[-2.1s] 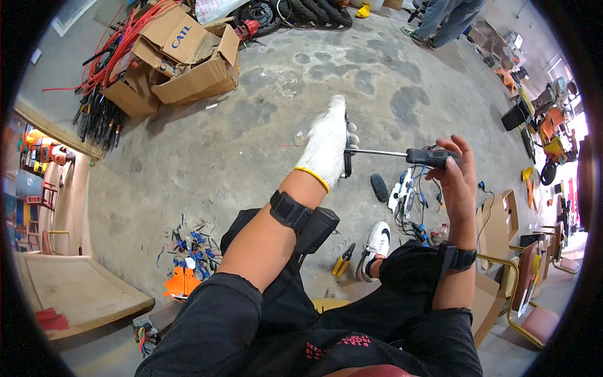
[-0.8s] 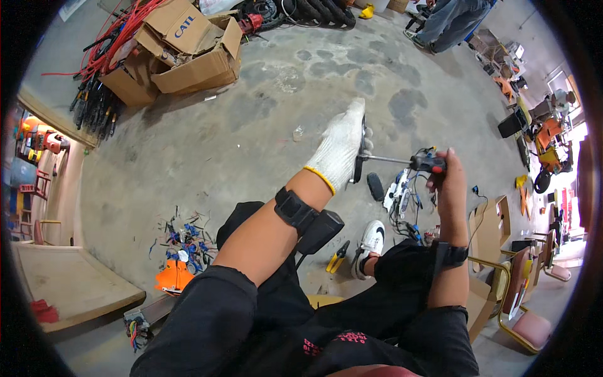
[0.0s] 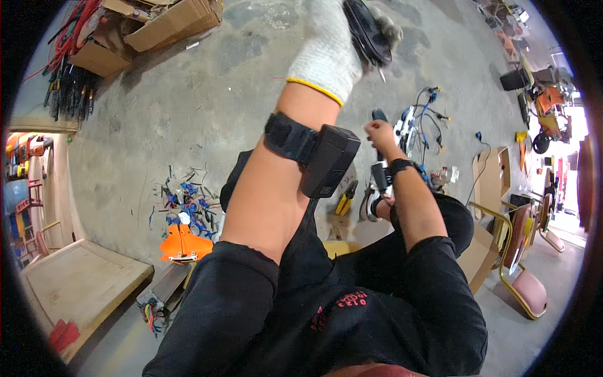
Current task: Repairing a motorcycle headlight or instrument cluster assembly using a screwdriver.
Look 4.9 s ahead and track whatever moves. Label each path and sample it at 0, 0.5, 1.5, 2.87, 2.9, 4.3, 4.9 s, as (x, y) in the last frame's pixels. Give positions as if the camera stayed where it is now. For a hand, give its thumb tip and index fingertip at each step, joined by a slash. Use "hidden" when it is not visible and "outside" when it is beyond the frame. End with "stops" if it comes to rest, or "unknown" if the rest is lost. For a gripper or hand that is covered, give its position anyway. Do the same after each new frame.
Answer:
black oval instrument cluster: (367, 31) (328, 28) (340, 41) (324, 167) (334, 172) (344, 221) (347, 217)
black and red screwdriver: (380, 156) (379, 149) (378, 136) (451, 275) (450, 278) (373, 252) (378, 259)
left hand: outside/(366, 2) outside outside (320, 120)/(357, 145) (331, 125)/(367, 149) (335, 193)/(355, 198) (332, 189)/(356, 195)
right hand: (365, 126)/(367, 127) (331, 161)/(337, 161) (368, 101)/(367, 106) (481, 246)/(472, 229) (482, 249)/(474, 232) (362, 234)/(362, 226) (362, 254)/(364, 249)

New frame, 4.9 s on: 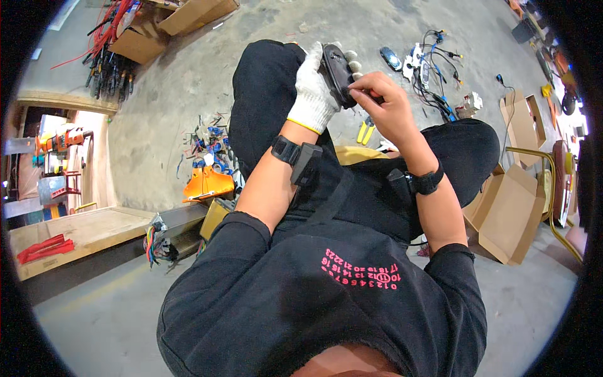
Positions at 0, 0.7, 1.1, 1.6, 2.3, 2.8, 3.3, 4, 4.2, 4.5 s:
black oval instrument cluster: (338, 75) (328, 65) (328, 65) (324, 64) (331, 50) (338, 55) (346, 76) (360, 82) stops
black and red screwdriver: (377, 102) (373, 135) (372, 134) (375, 130) (377, 116) (389, 113) (427, 71) (417, 80) stops
left hand: (314, 45)/(337, 48) (287, 41)/(318, 32) (286, 40)/(318, 31) (281, 42)/(316, 33) (344, 46)/(344, 38) (347, 46)/(354, 44) (350, 64)/(353, 65) (365, 69)/(367, 74) stops
right hand: (355, 94)/(354, 87) (350, 100)/(352, 100) (349, 100)/(351, 101) (346, 99)/(354, 96) (350, 81)/(358, 68) (354, 82)/(364, 60) (461, 42)/(458, 40) (453, 49)/(458, 49) stops

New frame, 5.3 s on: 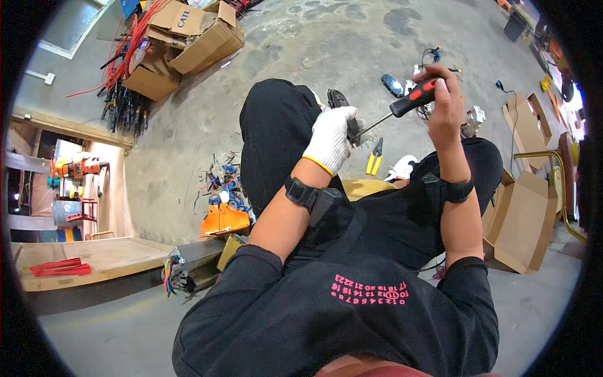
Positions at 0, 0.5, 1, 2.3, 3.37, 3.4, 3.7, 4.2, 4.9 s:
left hand: (352, 110)/(354, 114) (344, 100)/(348, 106) (329, 91)/(345, 98) stops
right hand: (424, 77)/(427, 60) (427, 80)/(428, 50) (435, 84)/(439, 47) (443, 75)/(430, 54) (443, 80)/(431, 54) (444, 81)/(431, 54) (432, 77)/(427, 72) (432, 81)/(424, 69) (441, 77)/(432, 48)

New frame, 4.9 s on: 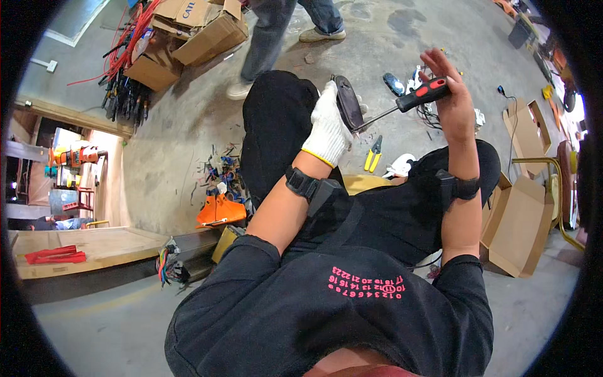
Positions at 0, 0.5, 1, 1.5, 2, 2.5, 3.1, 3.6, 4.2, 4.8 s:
left hand: (329, 83)/(348, 88) (328, 86)/(348, 89) (328, 85)/(348, 90) (323, 85)/(342, 91) (322, 85)/(341, 90) (322, 85)/(342, 91) (324, 85)/(345, 91) (324, 85)/(344, 90) (324, 84)/(344, 90) (347, 91)/(352, 95)
right hand: (443, 76)/(436, 48) (457, 71)/(436, 49) (443, 78)/(435, 49) (440, 85)/(431, 52) (443, 82)/(430, 52) (436, 85)/(430, 51) (435, 89)/(430, 57) (428, 83)/(422, 58) (422, 88)/(423, 65) (445, 76)/(439, 78)

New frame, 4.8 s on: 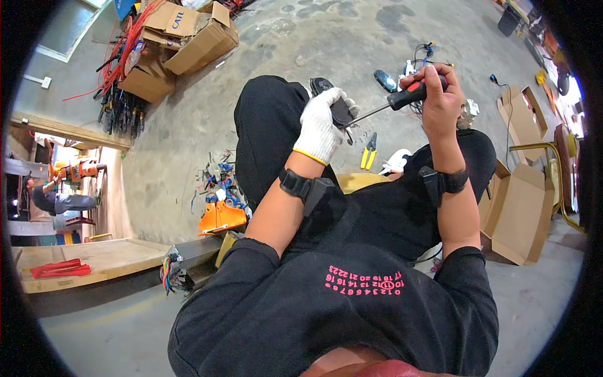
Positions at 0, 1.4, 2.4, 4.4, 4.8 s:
left hand: (335, 90)/(341, 94) (312, 84)/(327, 91) (297, 88)/(326, 93) (305, 84)/(327, 85) (304, 84)/(325, 85)
right hand: (431, 68)/(425, 70) (418, 84)/(406, 58) (413, 75)/(404, 60) (420, 90)/(417, 51) (413, 70)/(408, 62)

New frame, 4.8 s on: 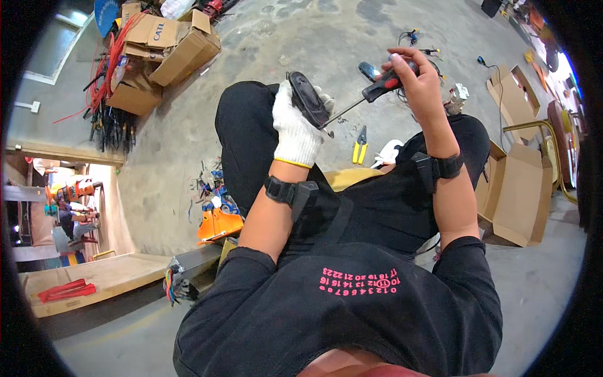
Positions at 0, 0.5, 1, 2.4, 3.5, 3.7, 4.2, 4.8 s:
black oval instrument cluster: (308, 99) (286, 92) (266, 109) hidden (320, 52) (313, 43) (271, 38) (267, 28)
black and red screwdriver: (368, 95) (395, 103) hidden (480, 223) (460, 155) (390, 101) (391, 145) (390, 152)
left hand: (284, 85)/(305, 84) (256, 83)/(280, 75) (232, 96)/(265, 83) (305, 14)/(319, 21) (308, 15)/(324, 26) (299, 12)/(316, 18) (254, 17)/(275, 20) (248, 14)/(273, 14)
right hand: (393, 59)/(388, 52) (361, 53)/(366, 54) (359, 153)/(356, 149) (521, 184)/(514, 180) (463, 105)/(463, 125) (350, 83)/(355, 88) (360, 150)/(359, 148) (360, 153)/(360, 151)

